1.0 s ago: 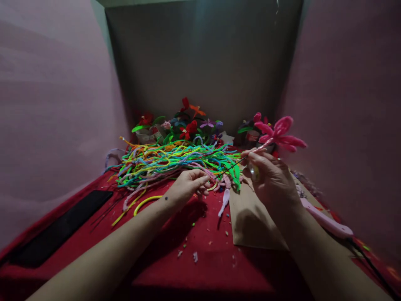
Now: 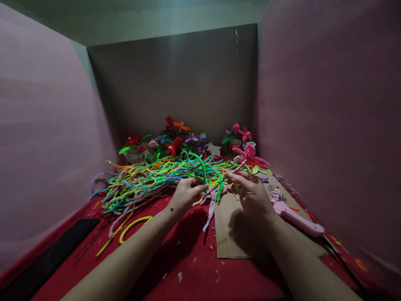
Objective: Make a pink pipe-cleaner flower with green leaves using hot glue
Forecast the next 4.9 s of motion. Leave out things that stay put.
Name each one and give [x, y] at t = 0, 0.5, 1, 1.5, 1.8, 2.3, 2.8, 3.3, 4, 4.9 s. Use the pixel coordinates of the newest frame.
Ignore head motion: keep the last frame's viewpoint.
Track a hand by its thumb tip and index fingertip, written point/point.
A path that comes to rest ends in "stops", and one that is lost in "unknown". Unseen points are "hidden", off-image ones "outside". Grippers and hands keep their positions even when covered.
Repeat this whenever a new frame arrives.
pink pipe-cleaner flower: [247, 159] [241, 161] [228, 170] [223, 171] [222, 171] [227, 174] [226, 175] [225, 172] [223, 171] [224, 168]
green pipe-cleaner leaf: [200, 164] [204, 166] [212, 169] [212, 172] [212, 172] [217, 173] [215, 174] [212, 175] [210, 177] [220, 182]
small roll of clear tape: [238, 189] [235, 192] [222, 200] [219, 204] [218, 205] hidden hidden hidden hidden hidden
left hand: [212, 186]/[205, 191] [205, 185]/[204, 189] [210, 192]/[212, 198] [212, 194]/[207, 201] [212, 194]/[209, 200] [208, 199]/[211, 199] [207, 198]/[210, 200] [207, 195]/[208, 201] [206, 197]/[205, 205] [208, 199]/[209, 198]
right hand: [230, 175]/[228, 176] [226, 179]/[226, 179] [213, 192]/[211, 192] [211, 197]/[210, 197] [210, 195]/[210, 199] [208, 193]/[207, 196] [207, 195]/[203, 199] [209, 195]/[203, 193] stops

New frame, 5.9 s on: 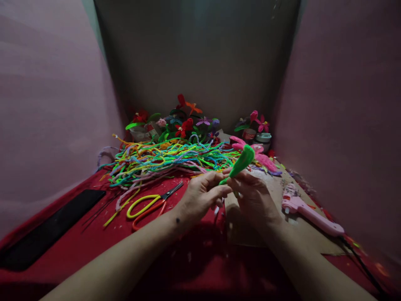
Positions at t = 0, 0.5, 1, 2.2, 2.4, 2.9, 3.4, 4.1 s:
pink pipe-cleaner flower: [256, 156] [250, 154] [252, 158] [250, 157] [250, 155] [247, 156] [244, 155] [242, 152]
green pipe-cleaner leaf: [242, 161] [237, 156] [235, 163] [234, 163] [235, 164] [247, 169] [245, 168] [246, 164]
left hand: [229, 187]/[228, 190] [225, 178]/[220, 187] [224, 194]/[223, 202] [225, 182]/[219, 189] [226, 183]/[221, 189] [226, 195]/[228, 195] [225, 185]/[225, 191] [224, 182]/[218, 191]
right hand: [227, 181]/[226, 175] [225, 183]/[224, 178] [228, 192]/[223, 183] [224, 185]/[223, 178] [228, 181]/[224, 176] [228, 190]/[225, 190] [226, 183]/[227, 186] [226, 183]/[225, 179]

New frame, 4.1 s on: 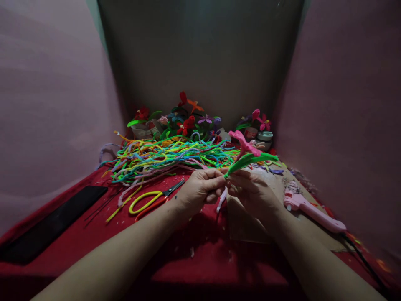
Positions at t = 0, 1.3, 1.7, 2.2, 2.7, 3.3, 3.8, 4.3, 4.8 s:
pink pipe-cleaner flower: [245, 148] [255, 153] [254, 154] [256, 151] [249, 148] [249, 148] [253, 150] [251, 155] [253, 148]
green pipe-cleaner leaf: [249, 160] [240, 159] [239, 158] [246, 168] [246, 160] [251, 160] [241, 152] [239, 155] [237, 157]
left hand: [227, 178]/[221, 187] [227, 184]/[230, 186] [228, 182]/[226, 189] [229, 191]/[233, 194] [229, 180]/[226, 190] [226, 185]/[230, 180] [227, 183]/[226, 186] [222, 183]/[223, 190] [226, 181]/[224, 190]
right hand: [229, 179]/[228, 175] [229, 178]/[225, 173] [226, 179]/[226, 177] [229, 184]/[228, 184] [226, 180]/[224, 178] [228, 179]/[230, 178] [229, 180]/[225, 182] [224, 180]/[221, 183] [228, 180]/[225, 179]

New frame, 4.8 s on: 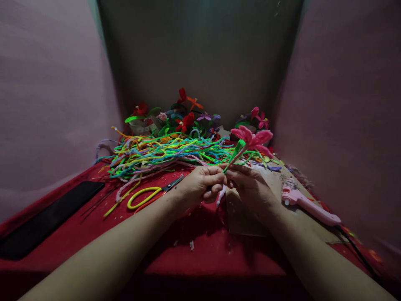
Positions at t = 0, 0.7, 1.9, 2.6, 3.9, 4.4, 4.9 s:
pink pipe-cleaner flower: [253, 142] [251, 145] [244, 143] [253, 146] [259, 149] [254, 142] [254, 142]
green pipe-cleaner leaf: [237, 151] [242, 156] [246, 154] [241, 147] [245, 153] [246, 155] [249, 156]
right hand: [228, 174]/[225, 173] [229, 172]/[227, 174] [226, 173]/[225, 176] [228, 173]/[227, 175] [228, 173]/[224, 176] [229, 174]/[230, 180] [230, 176]/[232, 176]

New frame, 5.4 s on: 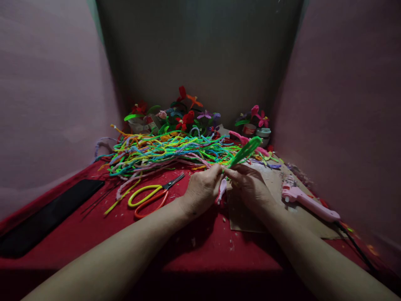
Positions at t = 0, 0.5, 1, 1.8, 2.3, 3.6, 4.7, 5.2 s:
pink pipe-cleaner flower: [247, 143] [255, 146] [255, 147] [256, 143] [264, 142] [253, 140] [260, 140] [264, 140]
green pipe-cleaner leaf: [247, 150] [245, 146] [243, 149] [242, 147] [246, 152] [255, 147] [247, 142] [246, 146]
left hand: [223, 177]/[222, 182] [228, 172]/[221, 177] [227, 177]/[225, 183] [229, 172]/[223, 175] [228, 179]/[235, 173] [228, 178]/[227, 182] [227, 174]/[224, 178] [228, 176]/[228, 185]
right hand: [228, 169]/[229, 173] [230, 171]/[227, 175] [230, 170]/[228, 169] [228, 172]/[228, 173] [232, 177]/[228, 171] [230, 172]/[232, 173] stops

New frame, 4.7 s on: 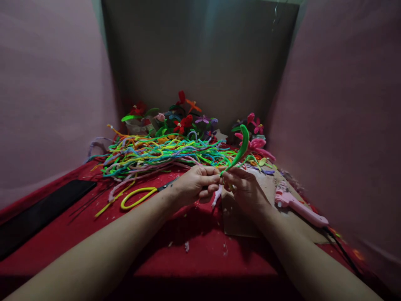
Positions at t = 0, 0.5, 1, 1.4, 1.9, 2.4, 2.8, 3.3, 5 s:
pink pipe-cleaner flower: [254, 146] [259, 146] [248, 145] [247, 141] [246, 145] [252, 149] [255, 144] [257, 148] [250, 144]
green pipe-cleaner leaf: [243, 148] [242, 151] [236, 156] [243, 155] [249, 155] [241, 148] [240, 149] [244, 152] [237, 147]
left hand: [222, 178]/[219, 182] [224, 180]/[224, 189] [216, 177]/[216, 185] [223, 176]/[220, 184] [219, 183]/[220, 186] [225, 179]/[222, 187] [223, 181]/[226, 190] [228, 179]/[226, 186] [224, 178]/[222, 183]

